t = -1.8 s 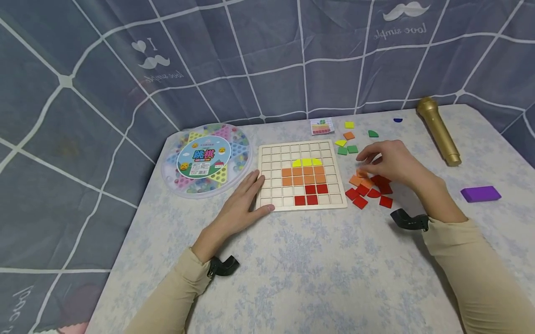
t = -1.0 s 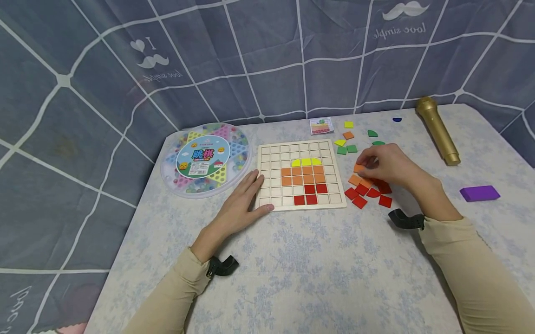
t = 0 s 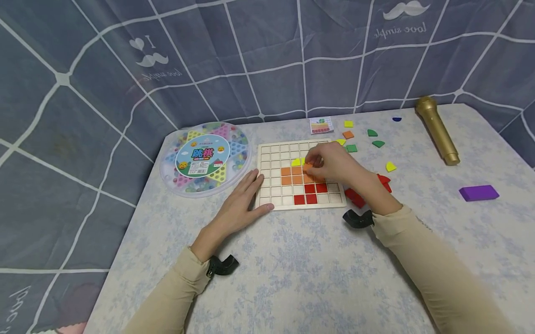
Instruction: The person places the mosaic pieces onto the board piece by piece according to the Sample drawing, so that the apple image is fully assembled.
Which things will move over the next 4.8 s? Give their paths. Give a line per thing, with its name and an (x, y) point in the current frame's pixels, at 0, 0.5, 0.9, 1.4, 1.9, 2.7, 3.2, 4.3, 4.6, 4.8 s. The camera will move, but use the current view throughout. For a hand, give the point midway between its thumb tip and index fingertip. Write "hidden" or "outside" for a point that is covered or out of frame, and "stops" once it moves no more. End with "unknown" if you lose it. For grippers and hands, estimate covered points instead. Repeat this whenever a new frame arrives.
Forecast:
orange square tile: (308, 168) (280, 170) (276, 173) stops
orange square tile: (348, 135) (348, 135) (348, 135) (348, 135) (348, 134) (348, 134) (349, 132) (296, 164) (280, 174) (276, 178)
right hand: (304, 168) (277, 171) (272, 173) (280, 169) (315, 147) (343, 136) (346, 136) (292, 163) (276, 176) (271, 180)

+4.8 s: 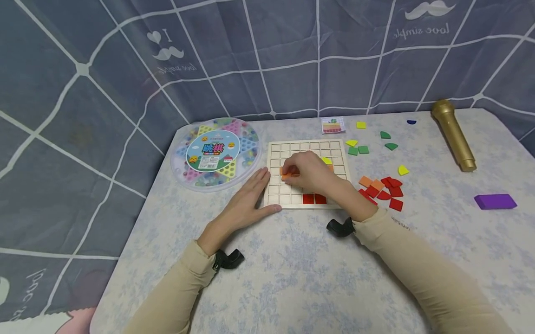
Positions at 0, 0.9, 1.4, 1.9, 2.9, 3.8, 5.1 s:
orange square tile: (366, 182) (366, 182) (366, 182) (366, 182) (362, 173) (303, 166) (275, 170)
right hand: (282, 178) (285, 180) (314, 171) (351, 171) (358, 174) (298, 166) (276, 173)

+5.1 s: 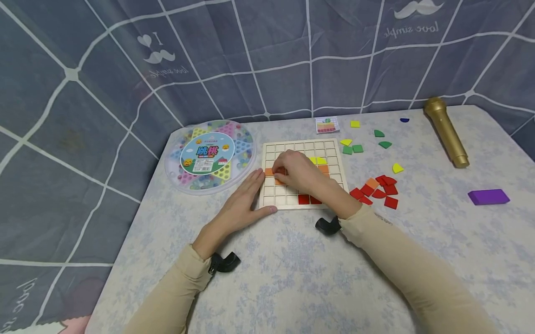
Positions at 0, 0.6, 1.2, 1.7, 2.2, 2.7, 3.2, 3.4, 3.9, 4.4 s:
orange square tile: (372, 184) (372, 184) (372, 184) (372, 184) (369, 181) (362, 176) (328, 177) (310, 177) (281, 178) (269, 180)
right hand: (271, 174) (286, 181) (324, 178) (365, 174) (367, 181) (360, 178) (326, 178) (308, 178) (280, 180) (267, 183)

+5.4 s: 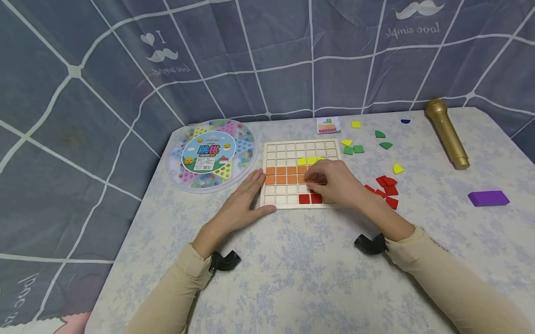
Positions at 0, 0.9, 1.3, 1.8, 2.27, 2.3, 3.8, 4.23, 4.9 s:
red quarter-circle tile: (391, 181) (390, 180) (389, 179) (380, 181) (344, 188) (341, 189) (326, 195) stops
right hand: (304, 183) (381, 179) (381, 180) (372, 176) (342, 182) (340, 183) (329, 196) (328, 197) (377, 175)

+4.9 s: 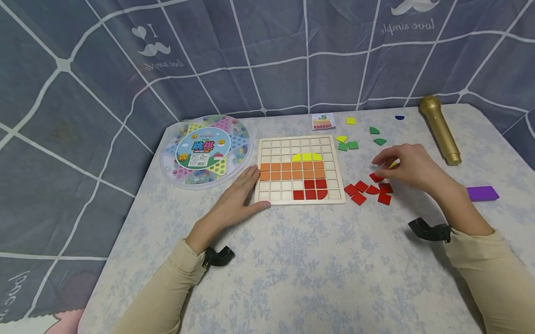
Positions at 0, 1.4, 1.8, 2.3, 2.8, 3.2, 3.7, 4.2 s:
red square tile: (376, 177) (321, 175) (304, 182) (297, 185) stops
right hand: (371, 171) (319, 175) (302, 184) (295, 188) (316, 181) (354, 181) stops

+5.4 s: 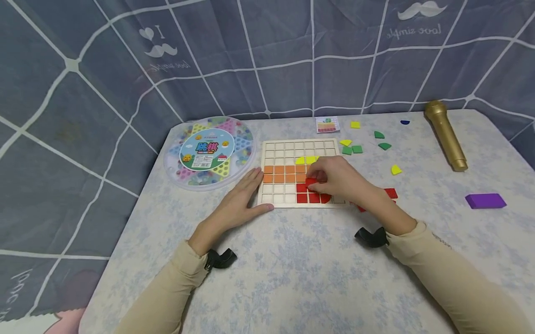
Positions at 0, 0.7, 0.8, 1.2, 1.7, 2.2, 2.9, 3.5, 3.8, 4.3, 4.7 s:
red square tile: (311, 183) (291, 187) stops
yellow quarter-circle tile: (396, 170) (396, 170) (396, 170) (396, 170) (396, 170) (395, 170) (393, 170) (379, 166) (351, 158) (303, 157) (289, 158)
right hand: (305, 184) (289, 189) (288, 190) (290, 192) (311, 188) (364, 171) (390, 171) (376, 168) (351, 158) (301, 153) (289, 157)

